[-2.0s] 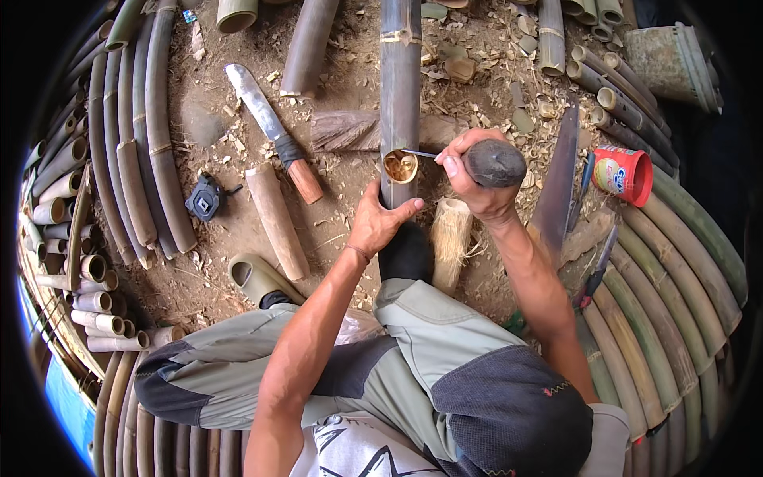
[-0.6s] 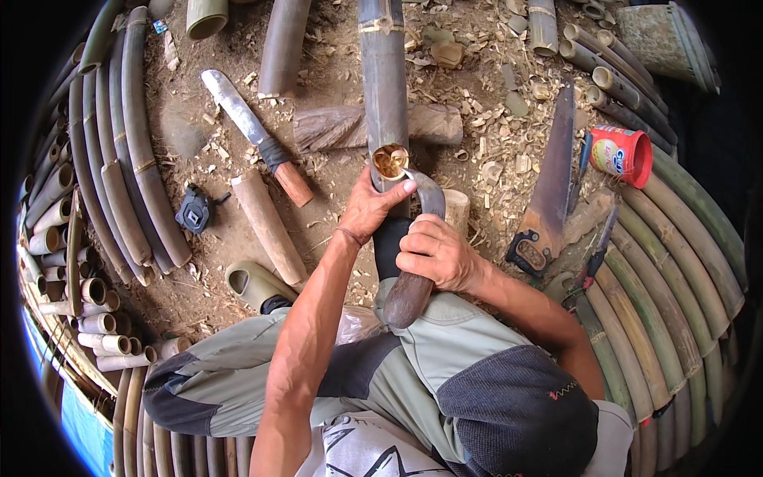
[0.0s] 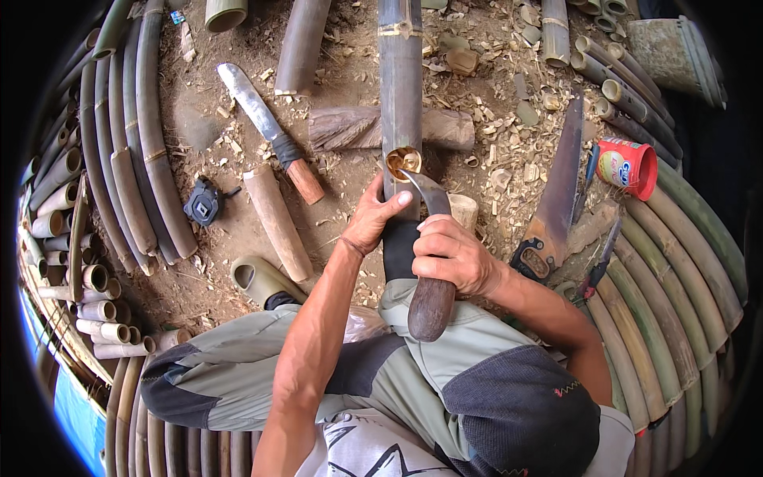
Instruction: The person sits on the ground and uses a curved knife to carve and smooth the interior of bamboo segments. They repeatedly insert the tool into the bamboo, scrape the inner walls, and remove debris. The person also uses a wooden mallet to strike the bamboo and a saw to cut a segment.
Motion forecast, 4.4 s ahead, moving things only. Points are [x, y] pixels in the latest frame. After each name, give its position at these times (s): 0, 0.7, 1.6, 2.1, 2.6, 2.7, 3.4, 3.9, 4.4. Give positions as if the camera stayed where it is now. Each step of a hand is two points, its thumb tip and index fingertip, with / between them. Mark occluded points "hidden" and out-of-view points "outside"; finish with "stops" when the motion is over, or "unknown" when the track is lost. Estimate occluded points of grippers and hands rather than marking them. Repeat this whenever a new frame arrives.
curved knife with dark handle: [435, 250] [418, 238] [467, 135] [521, 133] [513, 116] [514, 113] [514, 113] [514, 113] hidden
short tan bamboo tube: [277, 223] [277, 223] [277, 223] [274, 207] [292, 213] [301, 214] [356, 241] [424, 205] [460, 214]
frayed wooden mallet: [461, 217] [461, 217] [461, 217] [461, 217] [461, 217] [461, 217] [461, 217] [491, 217] [540, 178]
left hand: [411, 193]/[402, 171] [408, 179]/[406, 175] [414, 160]/[398, 174] [314, 187]/[278, 180] [276, 185]/[278, 156] [284, 186]/[288, 151] [360, 242]/[365, 184] [414, 230]/[447, 154] [428, 239]/[465, 174]
right hand: [425, 279]/[420, 265] [413, 267]/[406, 258] [443, 123]/[451, 120] [482, 133]/[489, 104] [510, 162]/[504, 130] [491, 206]/[500, 173] [453, 292]/[473, 265] [472, 302]/[496, 269] [485, 342]/[568, 287]

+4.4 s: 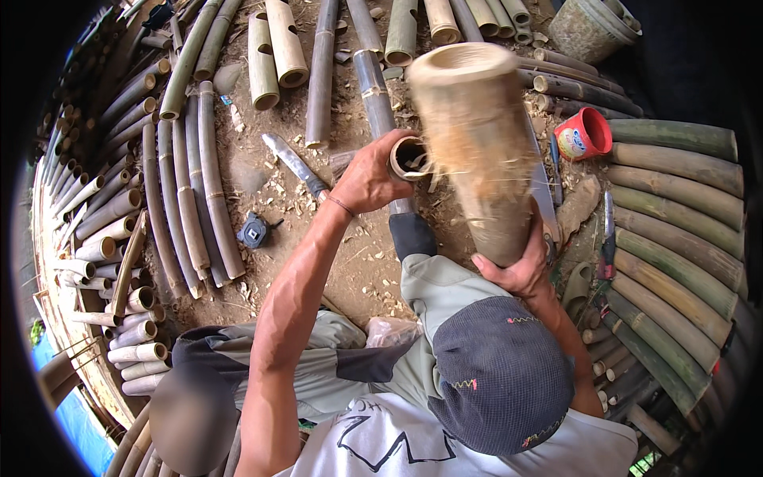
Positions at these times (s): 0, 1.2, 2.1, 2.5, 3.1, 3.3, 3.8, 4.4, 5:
curved knife with dark handle: hidden [495, 146] [405, 212] [406, 210] [412, 208] [421, 192] [407, 214] [396, 218] [407, 166]
short tan bamboo tube: [411, 161] [295, 223] stops
frayed wooden mallet: [479, 149] [453, 269] stops
left hand: [402, 190]/[410, 142] [416, 251]/[417, 239] [403, 207]/[408, 232] [401, 193]/[404, 220] [405, 202]/[421, 212] [413, 185]/[433, 189] [402, 205]/[412, 227] [396, 200]/[391, 228] [393, 166]/[411, 165]
right hand: [472, 259]/[513, 188] [489, 162]/[484, 147] [408, 228]/[408, 214] [406, 223]/[404, 203] [418, 220]/[415, 204] [434, 201]/[431, 188] [410, 229]/[412, 215] [396, 233]/[399, 208] [414, 181]/[419, 180]

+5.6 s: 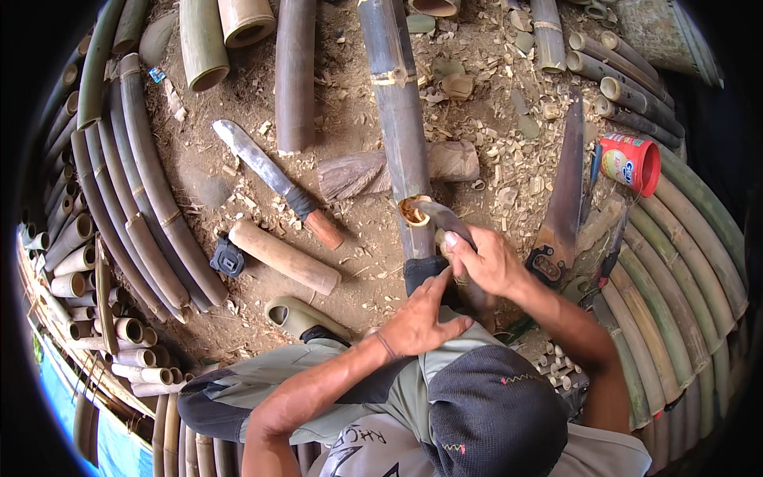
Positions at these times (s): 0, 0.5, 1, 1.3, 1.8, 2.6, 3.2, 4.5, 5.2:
curved knife with dark handle: [459, 242] [376, 258] [439, 250] [401, 264] [415, 277] [442, 248] [427, 205] [461, 227] [440, 246]
left hand: [466, 315]/[448, 263] [340, 290]/[344, 265] [444, 308]/[426, 286] [362, 296]/[365, 279] [378, 311]/[386, 281] [444, 305]/[425, 276] [367, 213]/[362, 213] [443, 237]/[459, 256] [428, 237]/[425, 256]
right hand: [449, 240]/[453, 249] [404, 254]/[382, 258] [429, 246]/[426, 251] [410, 251]/[392, 260] [421, 269]/[410, 271] [428, 239]/[425, 257] [425, 210]/[401, 207] [465, 261]/[462, 250] [430, 283]/[428, 243]

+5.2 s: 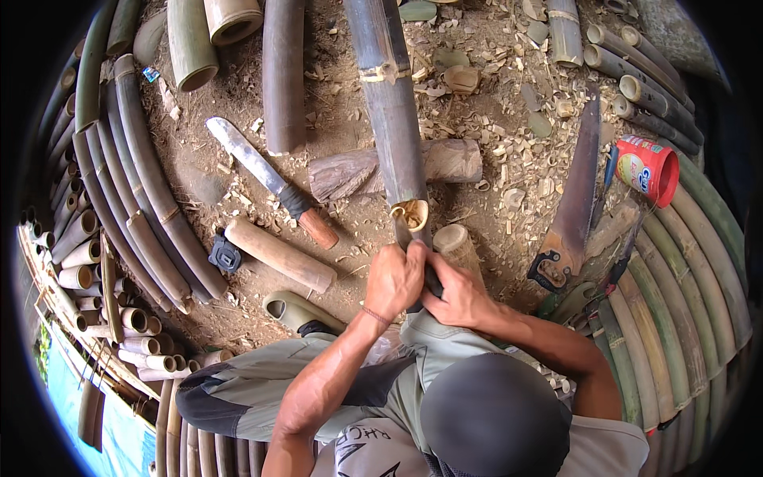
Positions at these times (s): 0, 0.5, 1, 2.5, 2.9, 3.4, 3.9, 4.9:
curved knife with dark handle: [423, 265] [443, 260] [446, 252] [441, 233] [445, 235] [518, 182] [520, 203] [520, 203]
short tan bamboo tube: [280, 254] [280, 254] [280, 254] [280, 254] [280, 254] [297, 278] [381, 371] [443, 301]
frayed wooden mallet: [458, 252] [458, 252] [458, 252] [458, 252] [458, 252] [458, 252] [468, 271] outside
left hand: [422, 242]/[419, 260] [433, 242]/[455, 245] [438, 234]/[463, 239] [417, 212]/[437, 221] [397, 277]/[406, 261] [326, 283]/[332, 249] [401, 364]/[387, 291] [443, 286]/[454, 244]
right hand: [423, 289]/[422, 248] [463, 278]/[457, 259] [469, 269]/[468, 255] [448, 242]/[447, 231] [447, 222]/[436, 210] [524, 185]/[538, 159] [462, 276]/[487, 254] [473, 428]/[571, 396]

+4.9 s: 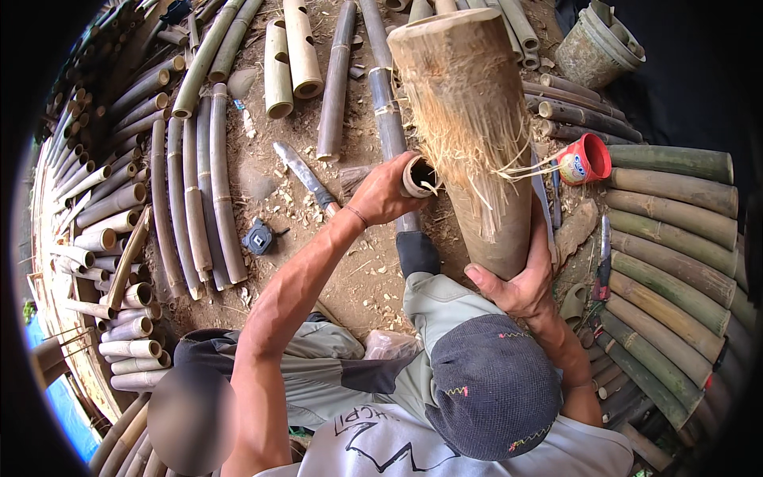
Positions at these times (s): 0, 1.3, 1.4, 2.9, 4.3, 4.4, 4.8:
short tan bamboo tube: [421, 179] [425, 182] [423, 182] hidden hidden hidden [377, 213]
frayed wooden mallet: [473, 137] [502, 175] [457, 174] [379, 204] [482, 267] stops
dark bamboo pole with carved hole: [392, 141] [392, 141] [392, 141] [392, 141] [392, 141] [392, 141] [388, 177]
purplish-brown bamboo pole: [336, 81] [336, 81] [336, 81] [336, 81] [436, 55] [480, 69] [412, 82]
left hand: [425, 200]/[425, 159] [433, 207]/[444, 170] [432, 205]/[443, 167] [381, 194]/[383, 178] [452, 172]/[410, 136] [453, 200]/[429, 167] [429, 256]/[396, 246]
right hand: [469, 274]/[523, 186] [468, 264]/[509, 210] [470, 260]/[505, 208] [440, 253]/[452, 193] [486, 79]/[443, 68] [496, 109]/[465, 97] [426, 105]/[436, 94]

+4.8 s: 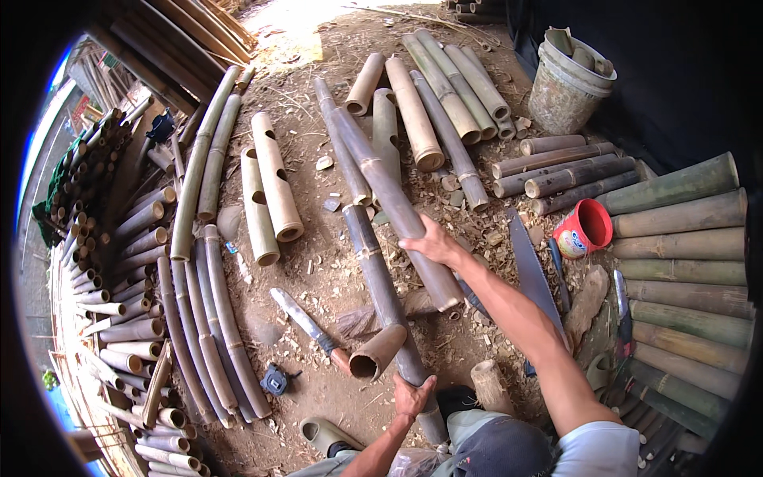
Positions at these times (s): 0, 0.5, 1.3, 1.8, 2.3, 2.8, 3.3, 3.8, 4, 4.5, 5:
curved knife with dark handle: [473, 298] [473, 298] [473, 298] [473, 298] [473, 298] [468, 297] [502, 332] [545, 383] [544, 396] [503, 355] [445, 362]
short tan bamboo tube: [378, 352] [373, 373] [331, 349] [362, 345] [365, 347] [390, 337] [393, 326] [381, 306] [379, 305] [394, 317] [409, 338]
dark bamboo pole with carved hole: [386, 304] [383, 310] [354, 319] [369, 316] [370, 318] [368, 324] [377, 333] [378, 333] [375, 332] [380, 330] [378, 326]
purplish-brown bamboo pole: [391, 197] [314, 155] stops
grey-brown bamboo pole with pale node: [449, 136] [444, 133] [392, 308] [393, 320] [395, 328] [390, 324] [401, 365] [414, 382] [415, 383] [406, 369] [390, 319]
left hand: [436, 379]/[405, 372] [438, 381]/[411, 376] [395, 382]/[375, 376] [405, 389]/[379, 369] [423, 406]/[387, 384] [426, 404]/[381, 391] [427, 402]/[383, 387] [424, 395]/[380, 378] [423, 394]/[380, 377] [426, 400]/[381, 384] [429, 405]/[385, 391]
right hand: [403, 240]/[413, 216] [468, 201]/[484, 185] [416, 363]/[428, 344] [404, 380]/[413, 352] [411, 393]/[419, 362] [460, 315]/[475, 294] [490, 311]/[491, 300] [540, 359]/[536, 339] [538, 366]/[532, 351] [495, 349]/[490, 334] [443, 360]/[434, 348]

